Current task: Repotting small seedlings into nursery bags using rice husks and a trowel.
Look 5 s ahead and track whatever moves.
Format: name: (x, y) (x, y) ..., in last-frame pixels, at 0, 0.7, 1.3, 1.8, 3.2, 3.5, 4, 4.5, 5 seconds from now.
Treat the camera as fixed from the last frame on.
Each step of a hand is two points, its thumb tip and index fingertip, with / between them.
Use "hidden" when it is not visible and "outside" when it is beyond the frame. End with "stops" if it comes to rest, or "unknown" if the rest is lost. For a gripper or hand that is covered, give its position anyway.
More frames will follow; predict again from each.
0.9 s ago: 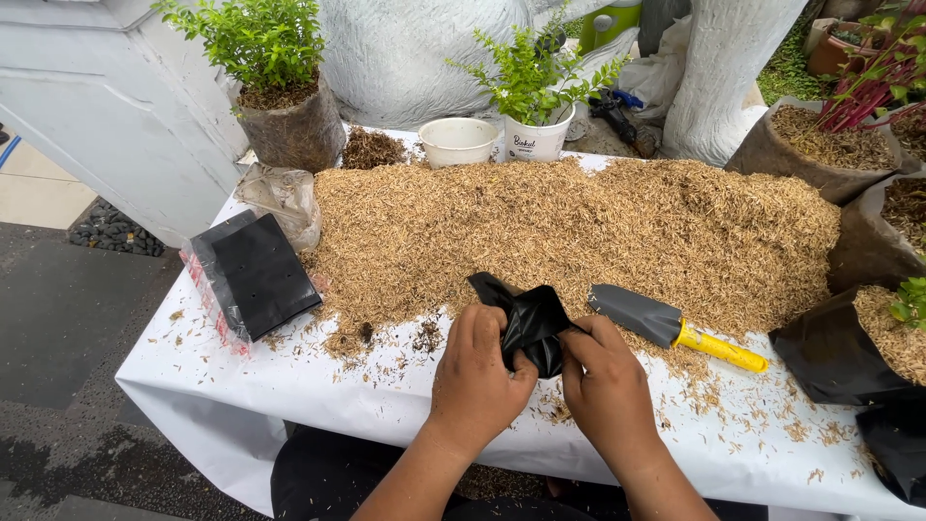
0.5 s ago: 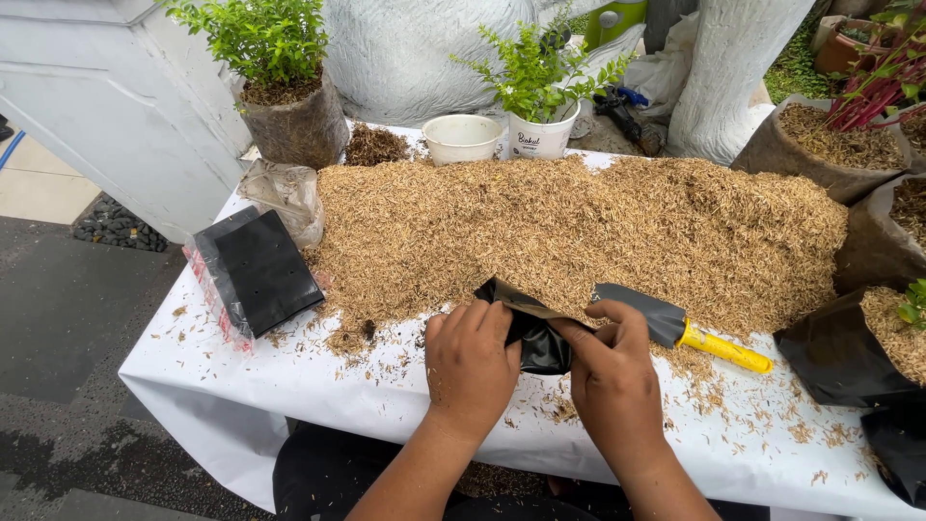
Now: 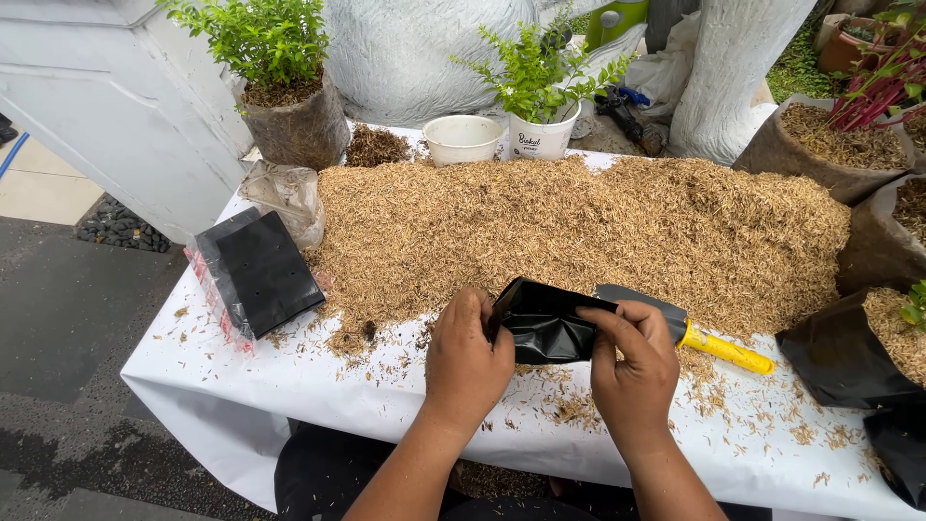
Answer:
black plastic nursery bag: (548, 324) (549, 339) (552, 335) (558, 325) (568, 334) (561, 325) (552, 311) (571, 312) (560, 313)
left hand: (495, 330)/(486, 321) (508, 320)/(517, 322) (542, 335)/(535, 321) (507, 327)/(500, 339) (517, 332)/(496, 341) (529, 329)/(521, 326) (537, 325)/(524, 307) (551, 326)/(505, 312) (525, 330)/(532, 335)
right hand: (607, 328)/(585, 311) (605, 326)/(571, 326) (555, 338)/(561, 333) (615, 320)/(619, 314) (617, 316)/(633, 343) (589, 318)/(608, 313) (564, 336)/(581, 351) (638, 326)/(639, 329) (611, 324)/(617, 338)

